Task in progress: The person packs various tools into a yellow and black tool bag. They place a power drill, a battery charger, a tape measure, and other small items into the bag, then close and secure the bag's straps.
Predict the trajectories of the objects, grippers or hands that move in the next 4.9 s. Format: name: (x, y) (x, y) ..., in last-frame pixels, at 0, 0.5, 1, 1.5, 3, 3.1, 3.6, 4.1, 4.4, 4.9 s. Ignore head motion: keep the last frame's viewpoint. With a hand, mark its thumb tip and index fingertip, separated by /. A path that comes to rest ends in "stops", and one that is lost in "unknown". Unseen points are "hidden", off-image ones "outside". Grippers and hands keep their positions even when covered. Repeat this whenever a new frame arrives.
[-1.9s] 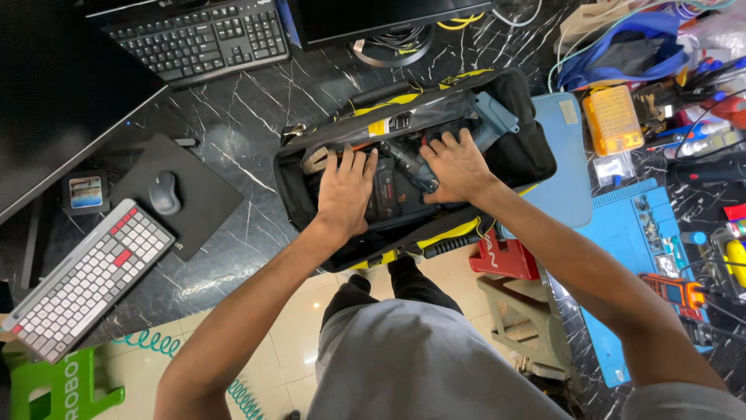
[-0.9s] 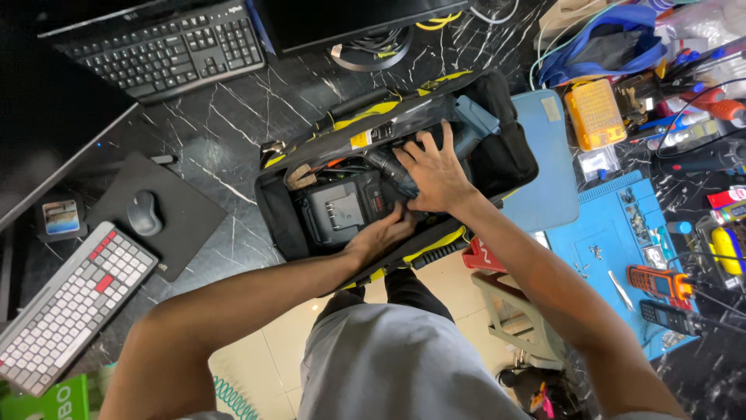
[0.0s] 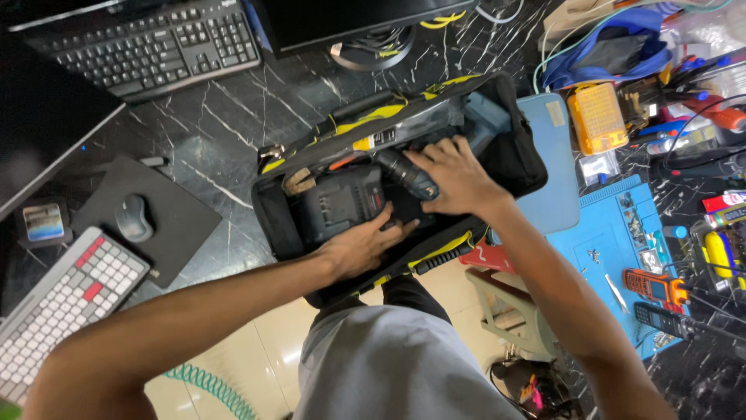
black battery charger: (345, 203) (342, 200) (347, 190) (346, 177) (342, 200) (334, 201) (335, 201) (359, 198) (368, 200) (364, 208)
left hand: (374, 260)/(387, 241) (383, 256)/(402, 233) (389, 226)/(393, 213) (385, 220)/(387, 200) (388, 229)/(386, 213) (387, 228)/(378, 221) (391, 238)/(380, 214) (356, 261)/(396, 193) (371, 240)/(389, 172) (394, 221)/(396, 194)
right hand: (425, 207)/(409, 155) (424, 206)/(404, 150) (422, 203)/(408, 154) (424, 204)/(408, 154) (407, 201)/(394, 157) (413, 200)/(399, 160) (413, 196)/(396, 153) (412, 198)/(392, 151) (401, 196)/(397, 156) (399, 196)/(395, 160)

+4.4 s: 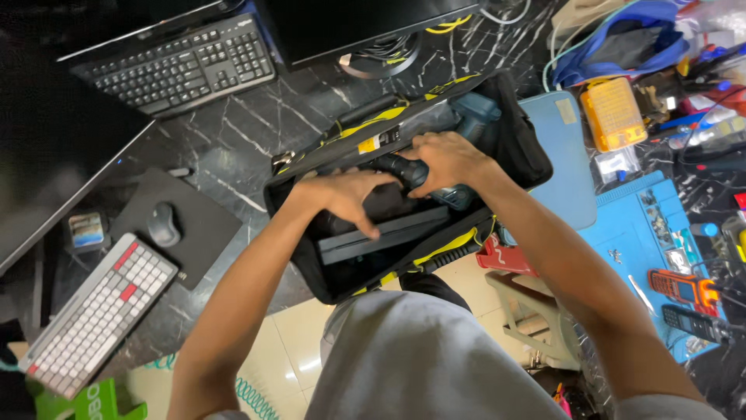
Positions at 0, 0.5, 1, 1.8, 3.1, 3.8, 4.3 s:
blue cordless power drill: (443, 161) (439, 163) (446, 160) (450, 179) (442, 175) (447, 170) (430, 177)
black battery charger: (371, 205) (368, 213) (376, 221) stops
left hand: (379, 244)/(397, 178) (402, 225)/(405, 199) (418, 206)/(400, 190) (405, 155)/(396, 131) (399, 149)/(407, 136) (439, 180)/(411, 136) (422, 224)/(402, 146)
right hand: (411, 201)/(406, 162) (408, 201)/(405, 166) (398, 198)/(399, 169) (392, 188)/(391, 171) (461, 173)/(479, 158) (434, 242)/(456, 219) (414, 223)/(421, 138)

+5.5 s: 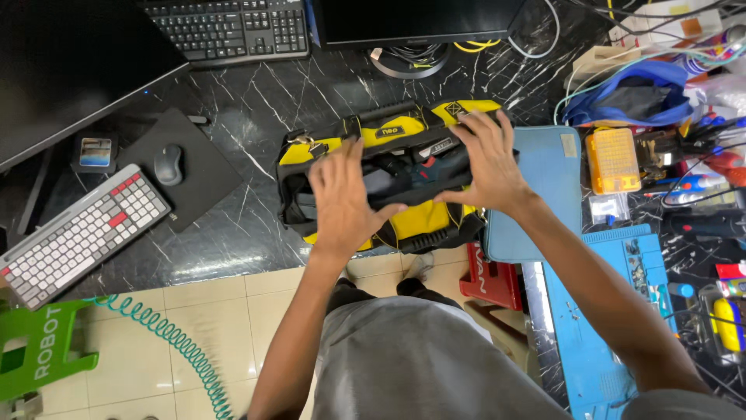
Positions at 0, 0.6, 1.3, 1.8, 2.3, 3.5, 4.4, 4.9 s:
yellow and black tool bag: (394, 177) (410, 183) stops
blue cordless power drill: (429, 173) (445, 180) (444, 176) (502, 114) (312, 66) (275, 112) stops
black battery charger: (375, 184) (375, 204) (381, 204) (388, 194) (396, 185) stops
pair of black drill batteries: (436, 149) (436, 149) (436, 149) (436, 149) (436, 149) (450, 171) (442, 167) (441, 164)
long plastic-wrapped package with yellow label: hidden (371, 155) (371, 155) (371, 155) (371, 155) (371, 155) (415, 146) (412, 133)
left hand: (404, 208)/(360, 140) (369, 237)/(363, 188) (386, 181)/(378, 167) (369, 150)/(459, 118) (284, 96)/(282, 59) (271, 84)/(242, 103) (418, 152)/(424, 158) (413, 142)/(426, 146)
right hand: (429, 201)/(448, 127) (431, 212)/(473, 229) (462, 179)/(433, 157) (508, 109)/(490, 96) (344, 78)/(303, 36) (464, 210)/(463, 148) (454, 189)/(424, 145) (468, 183)/(455, 148)

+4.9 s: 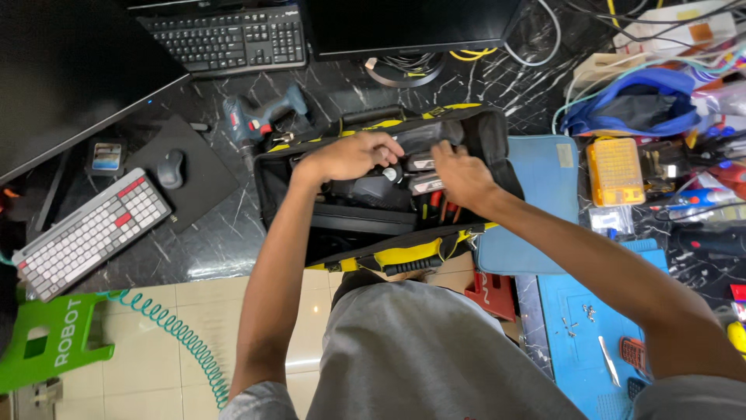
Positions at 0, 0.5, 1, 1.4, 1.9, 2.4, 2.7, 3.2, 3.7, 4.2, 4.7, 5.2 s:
blue cordless power drill: (259, 117) (259, 117) (277, 119) (265, 118) (248, 123) stops
black battery charger: (375, 191) (375, 191) (375, 191) (375, 191) (375, 191) (363, 188) (364, 186) (391, 135) (414, 47) (410, 166) (419, 154) (429, 159)
pair of black drill batteries: (427, 173) (428, 130) (348, 102) (356, 110) (339, 104) stops
long plastic-wrapped package with yellow label: (380, 142) (362, 161) stops
dark grey Fixman tool case: (361, 220) (361, 220) (361, 220) (361, 220) (361, 220) (364, 223) (360, 231) (362, 236) (371, 234) stops
left hand: (385, 151)/(400, 155) (256, 85)/(271, 75) (281, 132)/(278, 106) (282, 140)/(269, 109) (309, 146)/(318, 145) (341, 237)/(342, 209) (346, 243)/(349, 227) (364, 221)/(351, 217) (353, 201)/(320, 193) (375, 214)/(381, 206) (380, 220)/(369, 197) (383, 216)/(360, 218)
right hand: (453, 192)/(440, 156) (423, 153)/(438, 92) (364, 109)/(343, 74) (376, 114)/(353, 85) (348, 121)/(338, 94) (370, 208)/(376, 173) (380, 201)/(375, 171) (415, 150)/(400, 116) (433, 42)/(423, 22) (420, 179)/(410, 150) (431, 175)/(429, 140) (441, 175)/(434, 146)

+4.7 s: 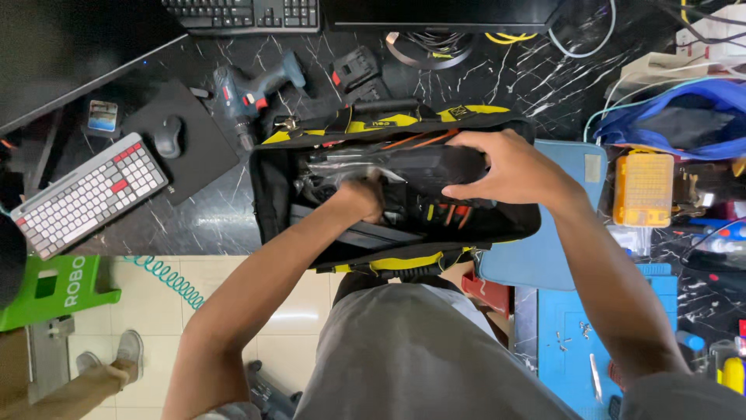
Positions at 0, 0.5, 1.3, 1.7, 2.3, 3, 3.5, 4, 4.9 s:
black battery charger: (434, 167) (444, 170) (704, 84) (632, 91) (530, 96) (537, 95) stops
long plastic-wrapped package with yellow label: (371, 169) (371, 169) (371, 169) (371, 169) (423, 174) (404, 183) outside (424, 54) (436, 52)
orange-handled hammer: (390, 146) (390, 146) (390, 146) (390, 146) (390, 146) (390, 146) (390, 146) (390, 146) (367, 153)
left hand: (384, 214)/(375, 186) (387, 216)/(363, 213) (658, 54)/(617, 50) (585, 83)/(564, 65) (461, 182)/(441, 188) (391, 175)/(398, 174) (381, 115)/(409, 68) (344, 241)/(357, 229) (339, 204)/(348, 167)
right hand: (444, 196)/(447, 151) (455, 194)/(451, 156) (659, 125)/(735, 92) (603, 114)/(655, 93) (532, 103)/(532, 102) (461, 206)/(451, 125) (463, 11)/outside (427, 59)/(427, 24) (371, 245)/(367, 221)

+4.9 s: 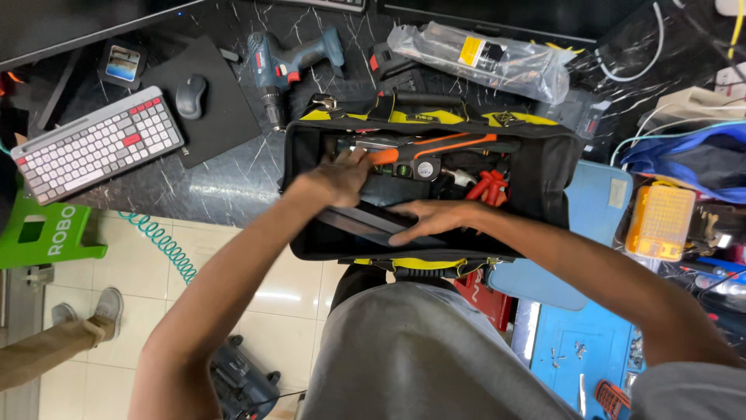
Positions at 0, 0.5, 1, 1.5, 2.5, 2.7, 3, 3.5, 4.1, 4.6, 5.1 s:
yellow and black tool bag: (429, 189) (429, 189) (429, 189) (429, 189) (423, 188) (424, 184) (425, 184) (414, 176) (425, 177) (414, 178) (412, 170)
dark grey Fixman tool case: (373, 225) (375, 223) (376, 217) (373, 205) (377, 198) (380, 198) (392, 199) (392, 199) (392, 199) (392, 199) hidden
left hand: (357, 197)/(370, 161) (351, 149)/(350, 151) (363, 134)/(364, 132) (362, 134)/(364, 128) (441, 299)/(421, 222) (407, 241)/(410, 246) (405, 274)/(390, 271) (429, 206)/(395, 194) (424, 225)/(392, 199) (371, 196)/(300, 177) (375, 156)/(311, 156)
right hand: (387, 245)/(382, 219) (393, 250)/(390, 220) (407, 243)/(399, 203) (390, 247)/(386, 177) (411, 213)/(398, 166) (403, 184)/(393, 165) (419, 113)/(424, 103) (400, 86)/(435, 111) (432, 98)/(437, 79) (482, 220)/(516, 155) (465, 227)/(507, 183)

